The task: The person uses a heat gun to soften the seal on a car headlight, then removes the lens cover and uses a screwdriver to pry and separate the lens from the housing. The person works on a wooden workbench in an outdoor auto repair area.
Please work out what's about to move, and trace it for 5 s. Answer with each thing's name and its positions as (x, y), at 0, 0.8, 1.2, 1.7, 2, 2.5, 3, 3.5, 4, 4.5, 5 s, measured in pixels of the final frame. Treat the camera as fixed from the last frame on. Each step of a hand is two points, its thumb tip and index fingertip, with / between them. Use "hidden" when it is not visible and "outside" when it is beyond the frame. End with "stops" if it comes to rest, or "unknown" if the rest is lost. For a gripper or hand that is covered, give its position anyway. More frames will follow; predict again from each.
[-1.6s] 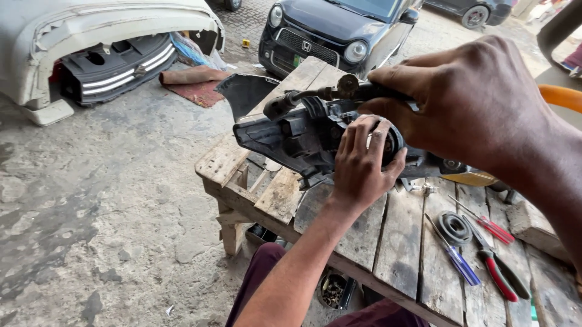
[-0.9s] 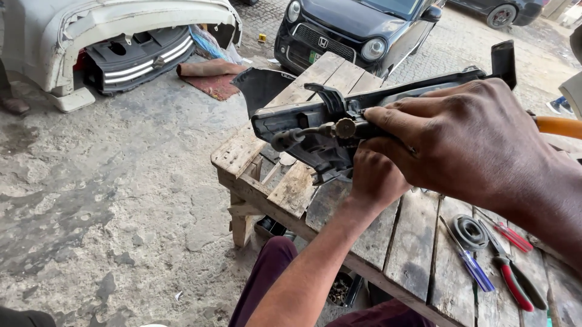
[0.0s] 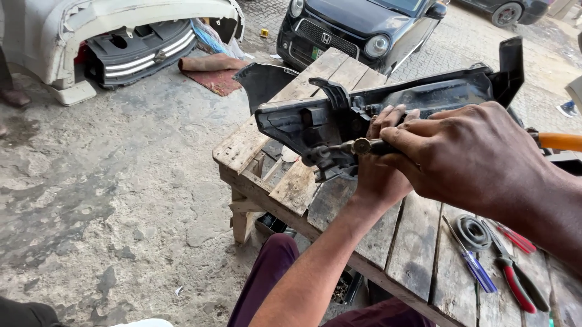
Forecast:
car headlight assembly: (391, 104) (391, 136) (421, 128) (434, 127) (438, 125) (435, 127) (442, 126) (434, 127) (435, 129) (441, 137) (439, 139)
gas torch with orange hose: (362, 146) (400, 89) (457, 72) (556, 58) outside outside outside outside outside outside outside
left hand: (427, 141)/(415, 113) (432, 144)/(417, 117) (435, 147)/(421, 115) (435, 147)/(421, 115) (438, 149)/(424, 116) (436, 148)/(423, 115) (439, 148)/(425, 115) (440, 148)/(428, 117) (442, 146)/(426, 119) (447, 153)/(432, 118) (442, 154)/(428, 117)
right hand: (390, 158)/(390, 140) (412, 112)/(423, 80) (468, 96)/(486, 59) (570, 77)/outside outside outside outside outside outside outside outside

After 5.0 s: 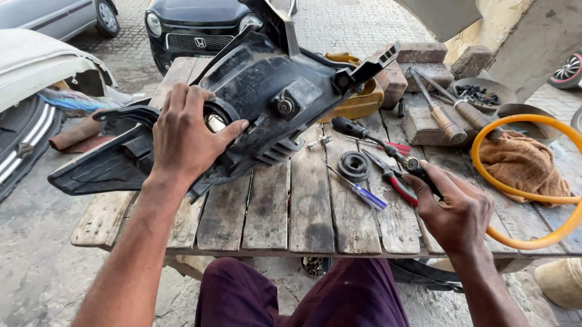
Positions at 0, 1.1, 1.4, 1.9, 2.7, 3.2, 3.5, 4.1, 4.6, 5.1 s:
gas torch with orange hose: (409, 163) (328, 211) (297, 221) (244, 235) (242, 230) (283, 223) (304, 214) (356, 176) (400, 139) (405, 106)
left hand: (243, 125)/(208, 100) (243, 127)/(208, 97) (242, 130)/(207, 95) (242, 139)/(207, 101) (242, 139)/(207, 100) (243, 140)/(209, 100) (243, 142)/(210, 98) (243, 136)/(207, 100) (240, 132)/(206, 106) (236, 130)/(204, 108)
right hand: (410, 176)/(424, 161) (332, 217)/(338, 208) (299, 228)/(308, 215) (249, 240)/(254, 227) (250, 236)/(254, 224) (286, 228)/(292, 216) (308, 217)/(315, 208) (362, 177)/(370, 170) (414, 148)/(418, 132) unknown

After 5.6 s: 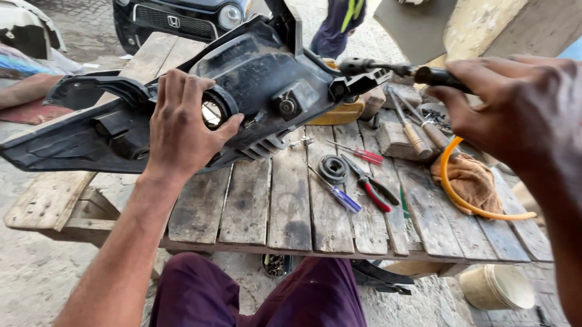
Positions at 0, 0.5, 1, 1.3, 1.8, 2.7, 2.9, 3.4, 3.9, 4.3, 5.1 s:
car headlight assembly: (226, 98) (221, 98) (217, 97) (210, 98) (202, 102) (143, 126) (154, 114) (184, 105) (209, 94) (221, 92) (228, 101)
gas torch with orange hose: (423, 75) (380, 42) outside outside (114, 21) (9, 132) (59, 142) (102, 50) outside (450, 110) (409, 126)
left hand: (239, 117)/(208, 85) (236, 116)/(205, 83) (237, 111)/(206, 84) (234, 110)/(201, 80) (229, 111)/(193, 81) (231, 121)/(199, 89) (228, 124)/(201, 95) (221, 112)/(191, 81) (222, 120)/(193, 89) (237, 127)/(206, 94) (237, 154)/(211, 102)
right hand: (429, 83)/(443, 68) (395, 57)/(406, 30) (339, 14)/outside (269, 18)/(306, 1) (173, 39)/(225, 35) (101, 124)/(120, 102) (137, 139)/(165, 114) (182, 67)/(173, 49) outside (415, 87)/(419, 94) outside

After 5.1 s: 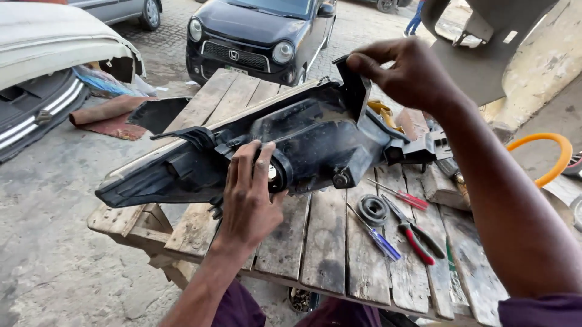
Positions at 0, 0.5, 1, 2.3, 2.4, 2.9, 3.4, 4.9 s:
car headlight assembly: (282, 144) (275, 124) (262, 147) (251, 200) (256, 193) (271, 179) (257, 141) (252, 160)
left hand: (283, 188)/(268, 144) (255, 156)/(258, 112) (210, 139)/(224, 102) (202, 195)/(215, 152) (208, 180)/(223, 145) (220, 147)/(229, 130) (252, 75)/(270, 71) (198, 160)/(203, 135)
right hand: (349, 65)/(347, 57) (353, 80)/(356, 60) (269, 118)/(282, 107) (188, 121)/(189, 128) (198, 107)/(203, 121) (228, 110)/(225, 110) (268, 69)/(273, 69) (276, 115)/(276, 102)

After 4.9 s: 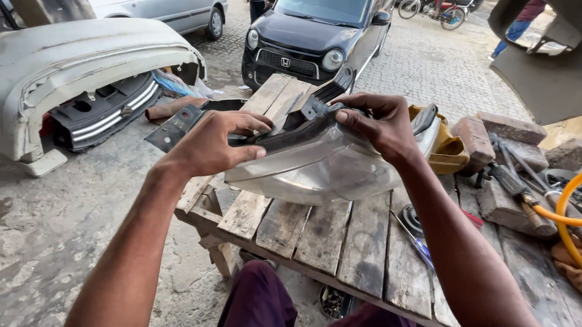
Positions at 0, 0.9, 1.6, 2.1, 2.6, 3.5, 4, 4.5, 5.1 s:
car headlight assembly: (309, 156) (304, 159) (307, 163) (295, 161) (302, 161) (338, 151) (321, 158) (299, 157) (288, 159)
left hand: (263, 153)/(268, 131) (257, 146)/(254, 144) (260, 146)/(257, 148) (185, 172)/(196, 185) (207, 167)/(215, 165) (322, 81)/(302, 105) (253, 66)/(221, 99) (245, 85)/(227, 107) (237, 109)/(231, 126)
right hand: (335, 116)/(336, 105) (333, 115)/(336, 104) (324, 119)/(327, 117) (325, 109)/(332, 122) (313, 103)/(322, 121) (474, 122)/(467, 118) (465, 84)/(429, 97) (394, 97)/(386, 115) (351, 131)/(367, 128)

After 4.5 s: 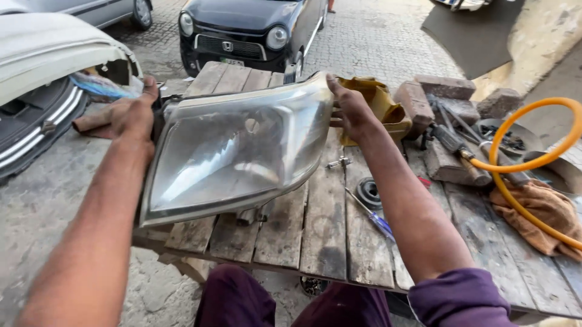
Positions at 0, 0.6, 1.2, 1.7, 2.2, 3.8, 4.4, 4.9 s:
car headlight assembly: (236, 150) (228, 153) (230, 153) (232, 161) (234, 158) (223, 146) (242, 144) (216, 151)
left hand: (153, 77)/(142, 106) (156, 107)/(156, 127) (150, 113)/(141, 124) (152, 118)/(147, 128) (153, 119)/(145, 128) (132, 109)/(123, 96) unknown
right hand: (324, 69)/(321, 90) (288, 112)/(306, 105) (274, 141)/(274, 127) (206, 229)/(210, 239) (215, 232)/(215, 240) (305, 168)/(300, 170) (321, 159)/(310, 167) (322, 178)/(322, 178)

